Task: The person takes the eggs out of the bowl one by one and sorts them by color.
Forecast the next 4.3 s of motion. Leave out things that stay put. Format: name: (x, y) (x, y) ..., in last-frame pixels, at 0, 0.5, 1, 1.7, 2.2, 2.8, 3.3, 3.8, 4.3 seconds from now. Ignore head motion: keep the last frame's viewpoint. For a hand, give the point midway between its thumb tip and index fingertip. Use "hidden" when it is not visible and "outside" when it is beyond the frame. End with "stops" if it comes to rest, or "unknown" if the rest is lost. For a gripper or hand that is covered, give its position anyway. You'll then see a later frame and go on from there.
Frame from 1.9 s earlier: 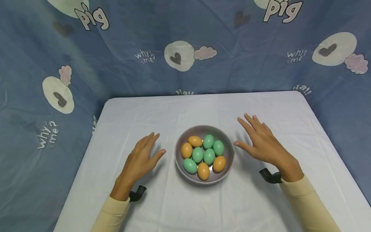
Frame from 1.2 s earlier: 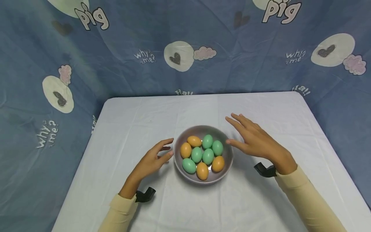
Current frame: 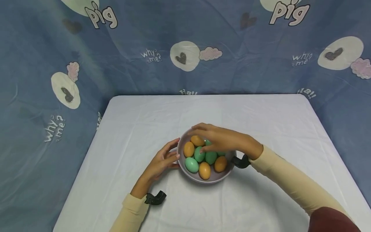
green egg: (192, 165) (192, 165) (192, 165) (191, 166) (192, 167) (192, 167) (194, 161) (201, 152) (233, 141)
right hand: (189, 144) (185, 155) (184, 162) (185, 170) (185, 171) (186, 171) (186, 166) (194, 156) (225, 143)

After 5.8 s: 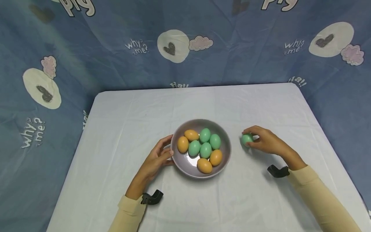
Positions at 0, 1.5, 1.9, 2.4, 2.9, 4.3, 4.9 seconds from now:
green egg: (247, 140) (250, 132) stops
right hand: (239, 139) (243, 130) (246, 125) (227, 121) (200, 127) (183, 149) (185, 156)

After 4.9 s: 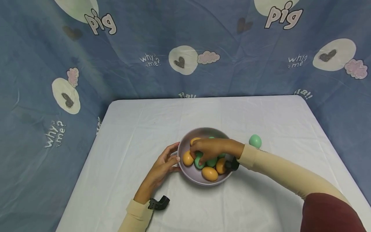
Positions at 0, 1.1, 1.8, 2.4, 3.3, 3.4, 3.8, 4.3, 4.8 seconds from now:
green egg: (199, 161) (200, 160) (204, 154) (238, 132) (268, 132) (269, 133) (271, 135) (270, 138) (269, 139)
right hand: (192, 162) (192, 165) (194, 158) (229, 134) (259, 133) (259, 133) (260, 136) (258, 139) (257, 139)

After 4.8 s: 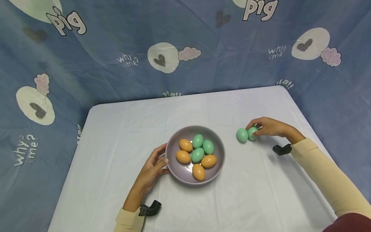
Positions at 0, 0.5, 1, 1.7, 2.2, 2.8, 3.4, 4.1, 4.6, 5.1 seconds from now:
right hand: (243, 134) (242, 131) (243, 126) (221, 123) (202, 131) (187, 143) (186, 154) (187, 160) (187, 161) (187, 156)

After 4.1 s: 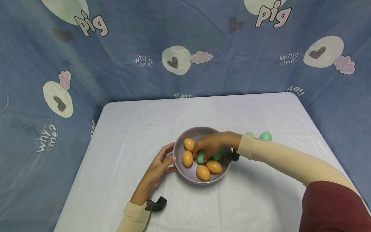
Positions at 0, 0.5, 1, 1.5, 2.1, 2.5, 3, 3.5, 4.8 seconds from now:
green egg: (202, 157) (201, 156) (203, 152) (218, 135) (249, 125) (268, 125) (280, 130) (280, 136) (276, 137)
right hand: (195, 159) (195, 160) (195, 155) (210, 140) (240, 126) (258, 125) (269, 129) (269, 133) (265, 135)

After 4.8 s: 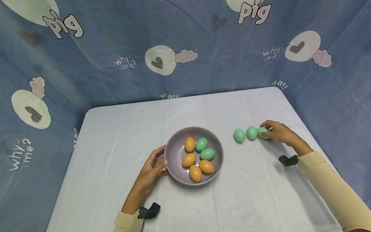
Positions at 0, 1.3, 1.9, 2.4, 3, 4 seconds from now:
green egg: (208, 154) (208, 154) (208, 154) (205, 154) (204, 155) (227, 138)
right hand: (253, 131) (229, 130) (202, 145) (197, 159) (197, 159) (219, 140)

